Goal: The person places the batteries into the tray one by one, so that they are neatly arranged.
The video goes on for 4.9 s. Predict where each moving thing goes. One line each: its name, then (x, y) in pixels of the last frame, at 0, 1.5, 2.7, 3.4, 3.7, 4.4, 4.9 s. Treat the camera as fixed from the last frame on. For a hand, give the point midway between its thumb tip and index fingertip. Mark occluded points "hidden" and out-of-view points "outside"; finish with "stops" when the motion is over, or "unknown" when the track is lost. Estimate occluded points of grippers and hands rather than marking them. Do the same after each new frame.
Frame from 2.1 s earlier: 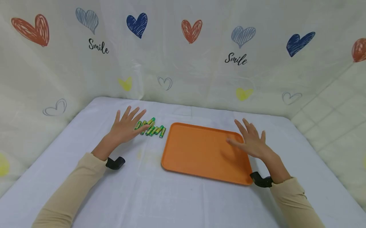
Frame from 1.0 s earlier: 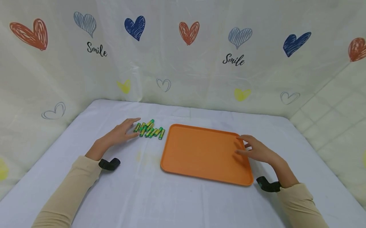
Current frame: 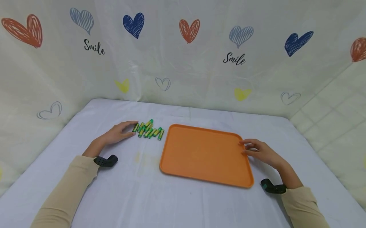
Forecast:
green and yellow battery: (136, 128) (134, 127) (141, 121) (148, 119) (153, 118) (170, 117) (182, 118)
left hand: (141, 128) (139, 127) (146, 122) (153, 120) (158, 119) (176, 119) (188, 119)

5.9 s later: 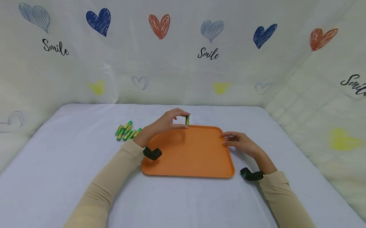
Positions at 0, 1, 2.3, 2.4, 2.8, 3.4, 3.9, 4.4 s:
green and yellow battery: (187, 120) (207, 130) (217, 140) (219, 141) (221, 141) stops
left hand: (193, 121) (213, 131) (226, 142) (227, 143) (229, 142) (230, 140) (230, 140) (227, 140)

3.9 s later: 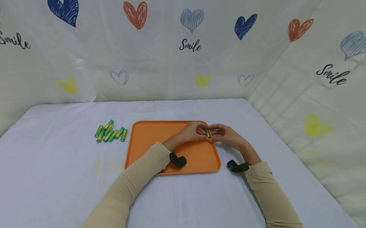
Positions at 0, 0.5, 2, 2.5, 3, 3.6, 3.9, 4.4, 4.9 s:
left hand: (214, 132) (211, 133) (195, 128) (181, 126) (163, 123) (139, 118) (126, 118) (109, 123) (105, 129)

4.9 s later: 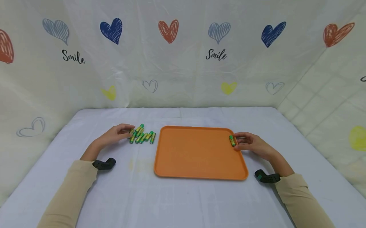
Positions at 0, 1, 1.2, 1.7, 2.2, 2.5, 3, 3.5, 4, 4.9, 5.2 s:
green and yellow battery: (132, 133) (130, 131) (130, 130) (134, 128) (142, 123) (148, 121) (162, 119) (176, 120) (189, 121) (210, 129) (214, 132)
left hand: (138, 131) (136, 131) (135, 130) (138, 128) (147, 123) (154, 122) (167, 120) (181, 120) (194, 122) (215, 130) (221, 132)

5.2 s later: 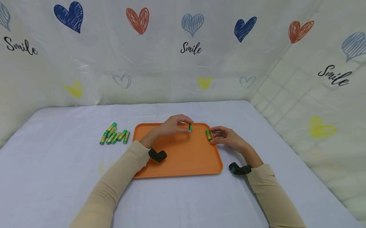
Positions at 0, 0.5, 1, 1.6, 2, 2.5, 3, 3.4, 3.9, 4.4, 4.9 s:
green and yellow battery: (190, 128) (197, 133) (204, 136) stops
left hand: (197, 128) (203, 134) (211, 137) (213, 136) (212, 135) (208, 135) (203, 132) (195, 126) (180, 124) (157, 123) (138, 124)

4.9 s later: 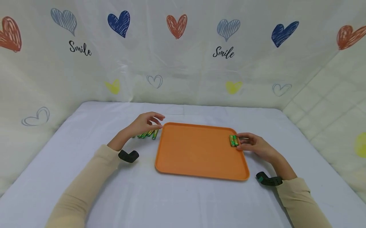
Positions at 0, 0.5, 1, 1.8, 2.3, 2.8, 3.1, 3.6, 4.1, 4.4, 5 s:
green and yellow battery: (135, 133) (135, 133) (135, 133) (134, 132) (135, 131) (142, 129) (147, 126) (158, 125) (170, 125) (179, 124) (199, 125)
left hand: (168, 123) (150, 126) (141, 130) (140, 133) (140, 132) (147, 129) (153, 128) (163, 127) (175, 127) (185, 126) (204, 127)

